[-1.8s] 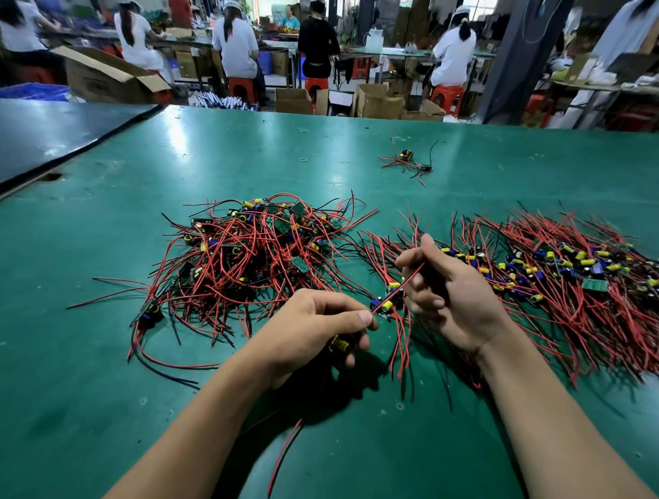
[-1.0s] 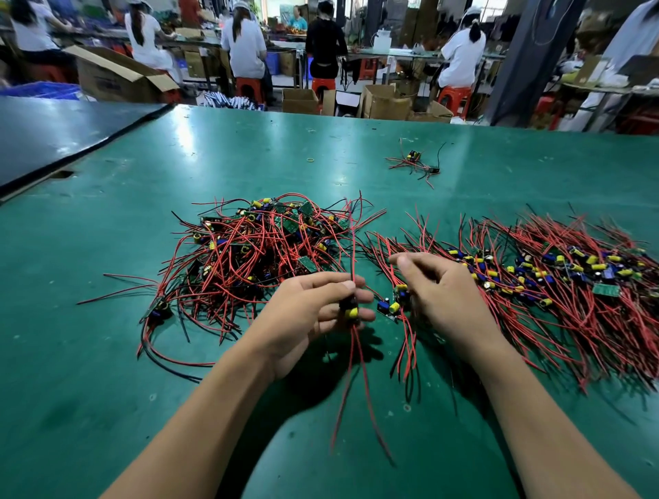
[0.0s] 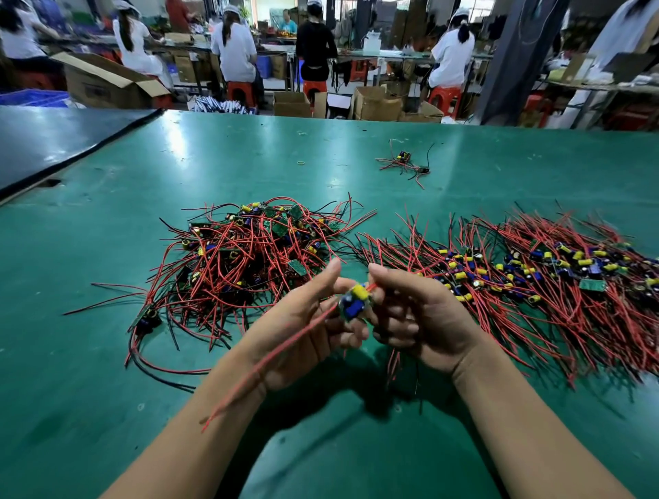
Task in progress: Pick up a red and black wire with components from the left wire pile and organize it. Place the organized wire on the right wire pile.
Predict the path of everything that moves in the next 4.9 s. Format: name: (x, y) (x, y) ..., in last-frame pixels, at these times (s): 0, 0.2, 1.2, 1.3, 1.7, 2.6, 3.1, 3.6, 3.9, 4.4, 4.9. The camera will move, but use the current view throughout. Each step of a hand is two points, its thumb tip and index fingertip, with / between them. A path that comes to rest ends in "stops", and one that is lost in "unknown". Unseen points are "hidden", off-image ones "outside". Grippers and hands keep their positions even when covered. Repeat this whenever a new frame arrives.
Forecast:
small circuit board with red and black wires: (354, 301) (373, 315) (361, 346) (362, 347) (360, 354) (346, 296) (395, 272) (408, 279) hidden hidden hidden
small circuit board with red and black wires: (298, 268) (298, 268) (298, 268) (298, 268) (298, 268) (298, 268) (298, 268) (298, 268) (298, 268) (298, 268) (300, 281)
left hand: (351, 273)/(370, 292) (366, 300)/(362, 298) (373, 329)/(370, 332) (374, 330)/(371, 333) (376, 339)/(371, 340) (334, 269)/(354, 281) (314, 281)/(308, 257) (318, 284)/(316, 264) (322, 281)/(322, 275) (297, 288)/(287, 252) (310, 287)/(299, 267)
right hand: (364, 269)/(376, 300) (351, 274)/(359, 294) (394, 249)/(392, 271) (393, 250)/(391, 271) (373, 266)/(356, 279) (336, 300)/(350, 286) (375, 262)/(381, 263) (383, 265)/(384, 262) (356, 288)/(356, 286) (355, 293)/(355, 293) (354, 293)/(354, 294)

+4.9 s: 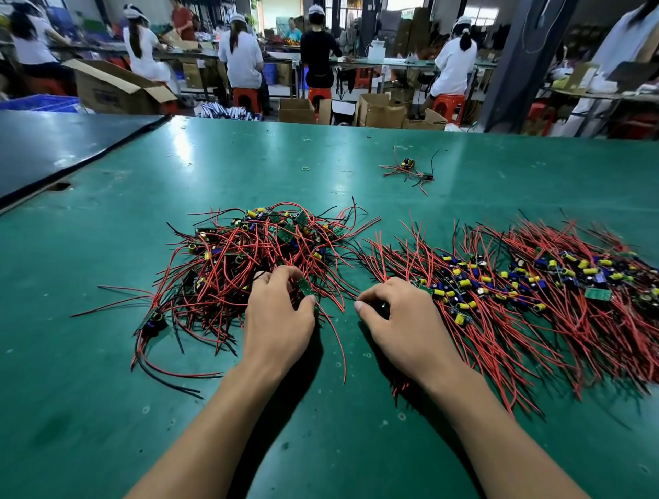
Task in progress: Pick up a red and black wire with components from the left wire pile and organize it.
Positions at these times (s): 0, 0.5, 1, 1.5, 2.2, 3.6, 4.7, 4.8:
small circuit board with red and black wires: (304, 287) (304, 278) (380, 256) (386, 267) (348, 321) (354, 348) (344, 346) (339, 345)
left hand: (313, 293)/(302, 273) (325, 271)/(315, 266) (332, 269)/(337, 270) (334, 275)/(347, 283) (360, 307)/(348, 296) (374, 323)/(373, 330) (369, 323)/(368, 333) (367, 321)/(365, 333)
right hand: (357, 299)/(357, 301) (347, 303)/(354, 285) (368, 261)/(362, 266) (384, 251)/(362, 284) (347, 286)/(347, 293) (403, 252)/(388, 273) (415, 246)/(387, 269) (420, 243)/(383, 272)

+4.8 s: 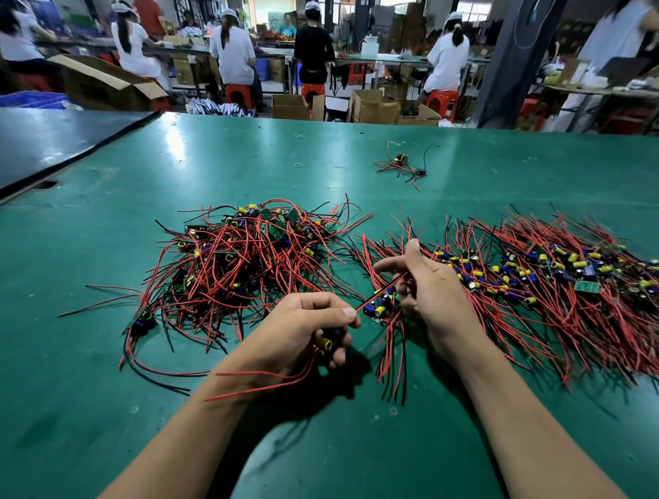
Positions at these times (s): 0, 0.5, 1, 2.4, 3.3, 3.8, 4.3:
small circuit board with red and black wires: (327, 342) (331, 315) (328, 271) (352, 333) (350, 351) (345, 342) (344, 348)
left hand: (358, 317)/(356, 329) (334, 286)/(336, 291) (311, 261)/(310, 259) (364, 306)/(368, 315) (371, 320)/(370, 332) (356, 314)/(362, 322) (366, 316)/(371, 329)
right hand: (411, 238)/(375, 268) (375, 255)/(367, 265) (345, 263)/(348, 302) (344, 267)/(341, 299) (390, 248)/(378, 273) (342, 286)/(335, 306) (386, 253)/(368, 283)

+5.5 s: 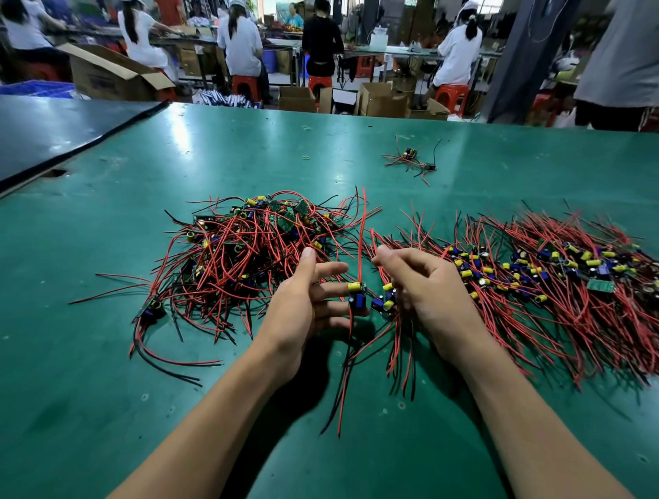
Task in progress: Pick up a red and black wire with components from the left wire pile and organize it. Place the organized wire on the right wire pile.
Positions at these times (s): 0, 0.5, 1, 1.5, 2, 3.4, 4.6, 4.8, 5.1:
small circuit board with red and black wires: (357, 296) (415, 272) hidden hidden hidden hidden hidden hidden hidden
small circuit board with red and black wires: (327, 215) (327, 215) (327, 215) (312, 214) (340, 236) (372, 311) (357, 328) (352, 333) (352, 336)
left hand: (308, 248)/(350, 268) (320, 270)/(312, 257) (324, 285)/(333, 291) (324, 287)/(332, 296) (322, 265)/(331, 264) (378, 297)/(376, 304) (370, 302)/(383, 313) (364, 310)/(371, 322) (367, 312)/(376, 325)
right hand: (374, 254)/(371, 266) (395, 267)/(405, 255) (329, 225)/(329, 229) (292, 207)/(300, 212) (354, 238)/(345, 240) (358, 273)/(367, 268) (368, 249)/(349, 280) (342, 278)/(336, 299) (353, 275)/(346, 298)

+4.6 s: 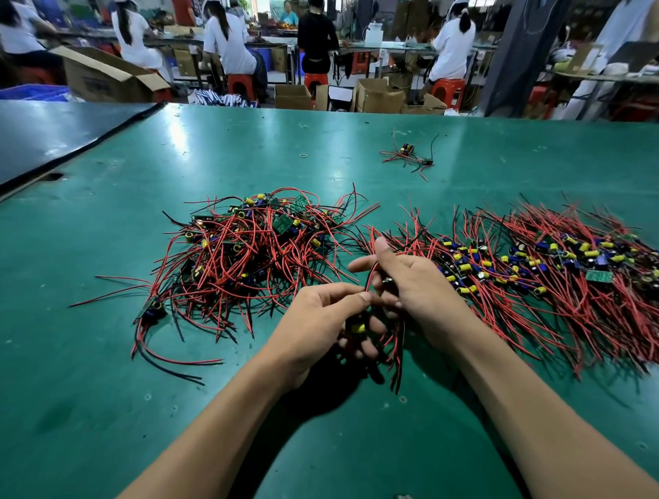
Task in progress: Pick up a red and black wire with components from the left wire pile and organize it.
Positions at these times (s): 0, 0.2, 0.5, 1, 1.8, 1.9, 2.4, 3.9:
small circuit board with red and black wires: (357, 324) (352, 329) (352, 333) (357, 339) (351, 340) (355, 339) (335, 336) (320, 310)
left hand: (369, 298)/(383, 309) (364, 306)/(371, 318) (367, 309)/(376, 321) (371, 305)/(383, 315) (377, 301)/(384, 321) (379, 302)/(388, 321) (363, 298)/(371, 303) (333, 261)/(347, 261)
right hand: (366, 245)/(349, 276) (341, 275)/(335, 297) (352, 272)/(346, 295) (364, 251)/(357, 283) (367, 249)/(373, 277) (374, 242)/(375, 272) (354, 269)/(343, 280) (366, 264)/(368, 270)

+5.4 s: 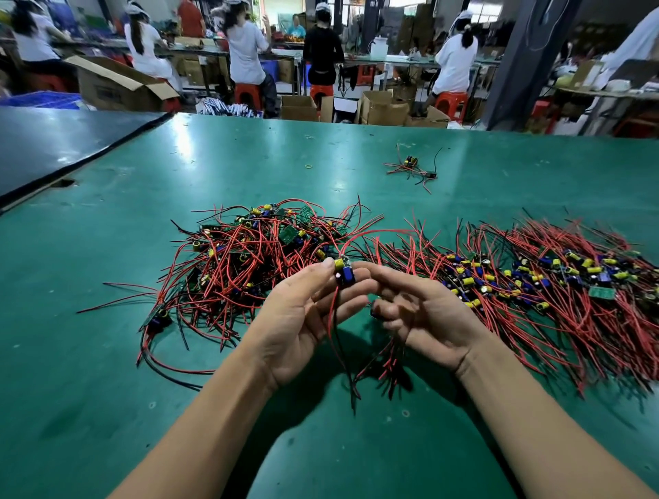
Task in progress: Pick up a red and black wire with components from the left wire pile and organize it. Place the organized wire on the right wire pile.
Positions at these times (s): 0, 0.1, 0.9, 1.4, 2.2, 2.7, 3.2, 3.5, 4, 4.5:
small circuit board with red and black wires: (344, 272) (354, 281) (364, 331) (351, 339) (352, 349) (349, 347) (353, 344) (351, 332) (356, 295) (398, 295)
left hand: (339, 265)/(358, 271) (349, 272)/(358, 276) (367, 310)/(370, 317) (367, 318)/(370, 328) (372, 330)/(379, 335) (369, 331)/(369, 335) (370, 329)/(366, 334) (360, 303)/(363, 315) (307, 255)/(357, 276) (308, 257)/(356, 279)
right hand: (377, 265)/(350, 268) (365, 263)/(340, 272) (357, 276)/(353, 303) (353, 288)/(352, 317) (380, 261)/(360, 283) (374, 279)/(367, 295) (409, 248)/(406, 246) (445, 240)/(423, 259) (384, 259)/(381, 261) (388, 292)/(402, 295)

